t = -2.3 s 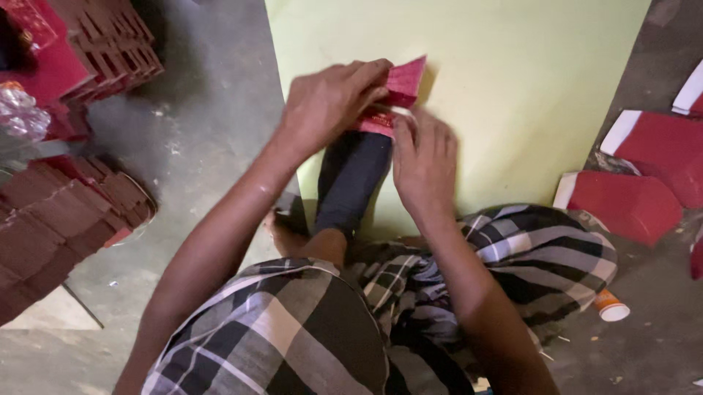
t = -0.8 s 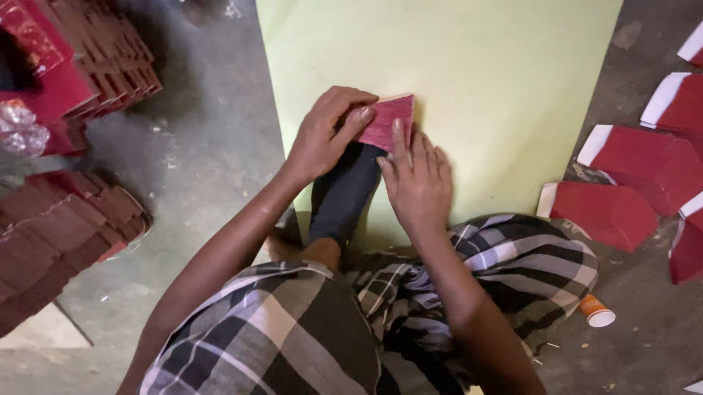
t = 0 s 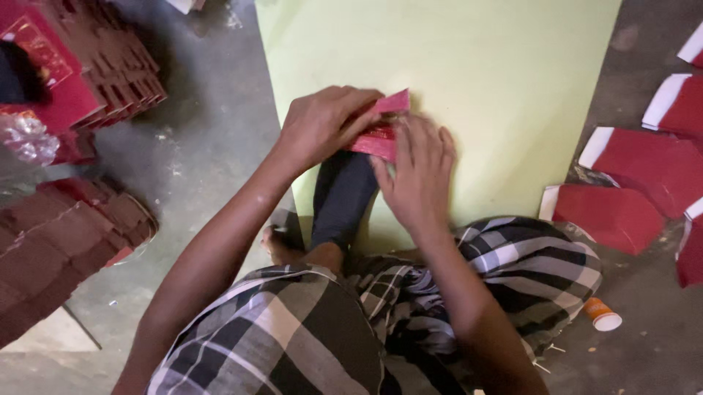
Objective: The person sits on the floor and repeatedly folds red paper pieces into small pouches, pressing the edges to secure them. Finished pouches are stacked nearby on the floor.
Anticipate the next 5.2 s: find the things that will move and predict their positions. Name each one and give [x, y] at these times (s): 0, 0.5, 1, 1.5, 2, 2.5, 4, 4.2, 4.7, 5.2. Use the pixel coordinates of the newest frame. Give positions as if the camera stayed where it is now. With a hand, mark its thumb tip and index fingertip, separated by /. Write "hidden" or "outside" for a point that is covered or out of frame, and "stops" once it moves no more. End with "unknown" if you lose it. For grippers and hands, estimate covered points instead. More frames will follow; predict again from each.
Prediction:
bundle of red paper pouches: [377, 126] [392, 124] [383, 144] [401, 127] [364, 145] [371, 150] [328, 130] [319, 123] [303, 111] [304, 125]
left hand: [377, 115]/[374, 98] [373, 110]/[377, 103] [377, 152]/[375, 112] [398, 139]/[387, 109] [356, 147]/[353, 117] [352, 128]/[358, 127] [323, 135]/[320, 113] [314, 133]/[311, 116] [295, 116]/[291, 94] [300, 165]/[258, 75]
right hand: [376, 161]/[398, 124] [425, 138]/[443, 86] [449, 123]/[399, 98] [439, 126]/[421, 115] [412, 171]/[440, 106] [370, 170]/[407, 120] [362, 137]/[363, 100] [356, 138]/[354, 102] [320, 128]/[354, 62] [348, 143]/[374, 56]

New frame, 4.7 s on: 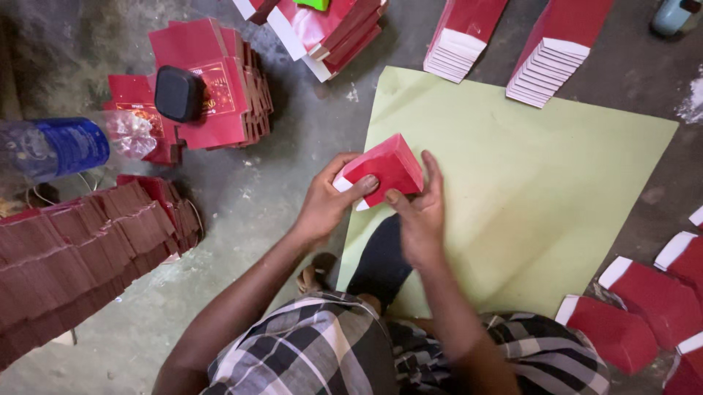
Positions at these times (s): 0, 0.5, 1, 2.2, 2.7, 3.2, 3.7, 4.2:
bundle of red paper pouches: [380, 172] [381, 184] [394, 194] [419, 200] [411, 203] stops
left hand: [378, 176]/[374, 157] [371, 215]/[365, 140] [368, 212]/[370, 169] [417, 200]/[419, 178] [419, 175]/[408, 176] [418, 185]/[409, 178] [422, 186]/[417, 180] [409, 175]/[409, 170]
right hand: [389, 189]/[428, 145] [406, 205]/[452, 148] [402, 216]/[440, 165] [404, 223]/[437, 191] [397, 226]/[439, 197] [403, 223]/[435, 184] [401, 224]/[432, 193] [395, 229]/[439, 194]

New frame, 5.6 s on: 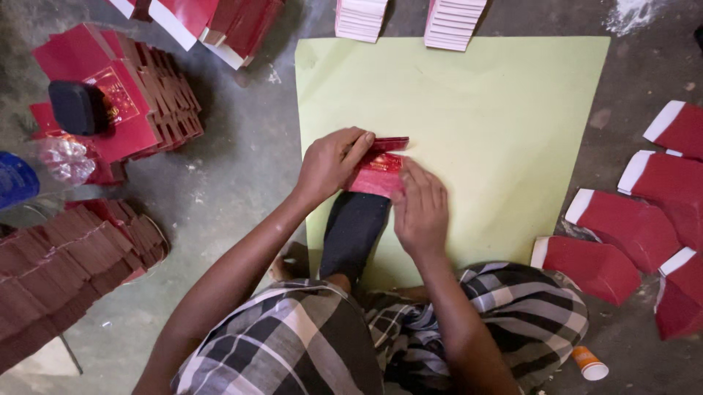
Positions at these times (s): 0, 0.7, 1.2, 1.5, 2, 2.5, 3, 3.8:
bundle of red paper pouches: [378, 168] [388, 169] [385, 181] [398, 171] [381, 157] [392, 183] [387, 181] [356, 197]
left hand: [367, 140]/[367, 141] [366, 151]/[374, 148] [378, 194]/[376, 165] [394, 191]/[383, 168] [373, 166]/[367, 135] [370, 153]/[378, 158] [380, 188]/[373, 166] [349, 219]/[348, 149]
right hand: [393, 189]/[404, 165] [430, 173]/[433, 134] [443, 168]/[401, 155] [446, 152]/[406, 153] [397, 211]/[425, 165] [426, 197]/[437, 144] [401, 192]/[407, 157] [381, 209]/[420, 146]

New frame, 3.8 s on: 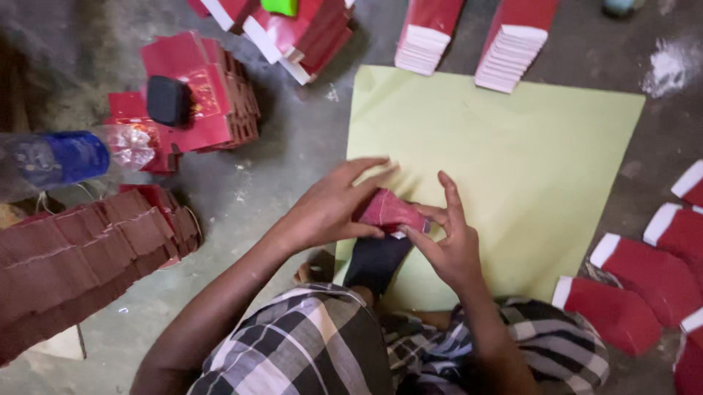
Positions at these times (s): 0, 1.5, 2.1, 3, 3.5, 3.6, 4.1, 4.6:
bundle of red paper pouches: [391, 213] [382, 182] outside outside [250, 1] stops
bright green plastic cylinder: [279, 5] [251, 14] outside outside outside stops
stack of red pouches with white flaps: [514, 38] [514, 38] [514, 38] [514, 38] [514, 38] [514, 38] [514, 38] [552, 91]
left hand: [378, 234]/[387, 169] [278, 30]/outside [189, 11]/outside [263, 3]/outside outside outside [451, 54]/[467, 49] [465, 47]/[513, 66]
right hand: [406, 229]/[451, 175] [407, 190]/[411, 171] outside outside [398, 111]/[408, 85] [411, 166]/[414, 149] [408, 239]/[409, 223] [412, 249]/[411, 231]

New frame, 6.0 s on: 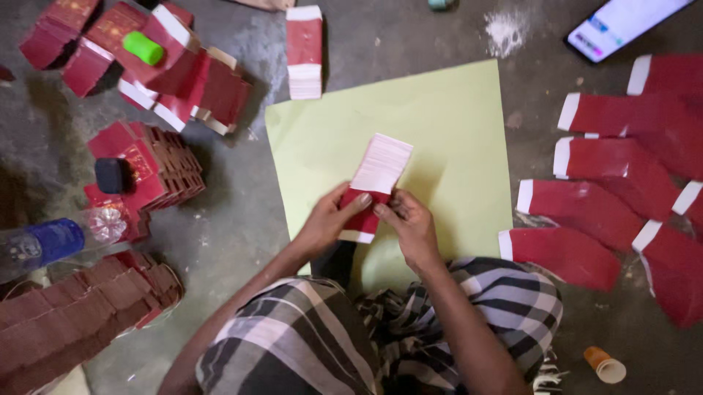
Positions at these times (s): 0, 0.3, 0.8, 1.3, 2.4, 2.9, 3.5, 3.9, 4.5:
stack of red pouches with white flaps: [373, 189] [370, 172] [355, 157] [350, 159] [355, 145] [361, 142] [367, 154] [358, 152] [360, 177]
left hand: [369, 197]/[372, 185] [352, 197]/[351, 180] [342, 174]/[340, 164] [350, 159]/[346, 157] [351, 147]/[342, 148] [363, 153]/[354, 151] [354, 141]/[345, 123] [343, 177]/[344, 158] [358, 176]/[364, 176]
right hand: [379, 208]/[378, 194] [375, 203]/[398, 177] [359, 184]/[391, 153] [365, 173]/[362, 179] [362, 155]/[365, 151] [373, 140]/[379, 146] [382, 144]/[385, 143] [379, 181]/[401, 163] [363, 182]/[367, 188]

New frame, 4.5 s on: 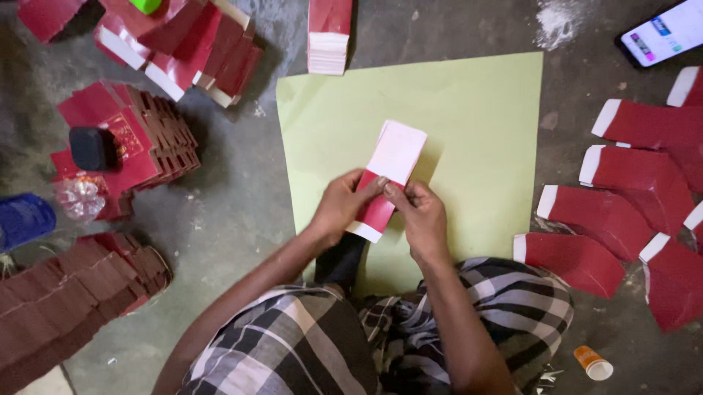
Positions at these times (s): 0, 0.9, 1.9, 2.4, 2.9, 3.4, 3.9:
stack of red pouches with white flaps: [386, 181] [401, 176] [416, 198] [415, 192] [417, 192] [399, 189] [395, 183]
left hand: [381, 179]/[385, 177] [386, 197]/[395, 191] [396, 203]/[403, 195] [397, 201]/[400, 195] [398, 202]/[400, 194] [385, 174]/[387, 166] [384, 200]/[390, 173]
right hand: [385, 185]/[388, 190] [406, 191]/[414, 193] [408, 203]/[408, 198] [431, 198]/[428, 196] [427, 201]/[426, 194] [442, 211]/[432, 196] [450, 184]/[445, 180]

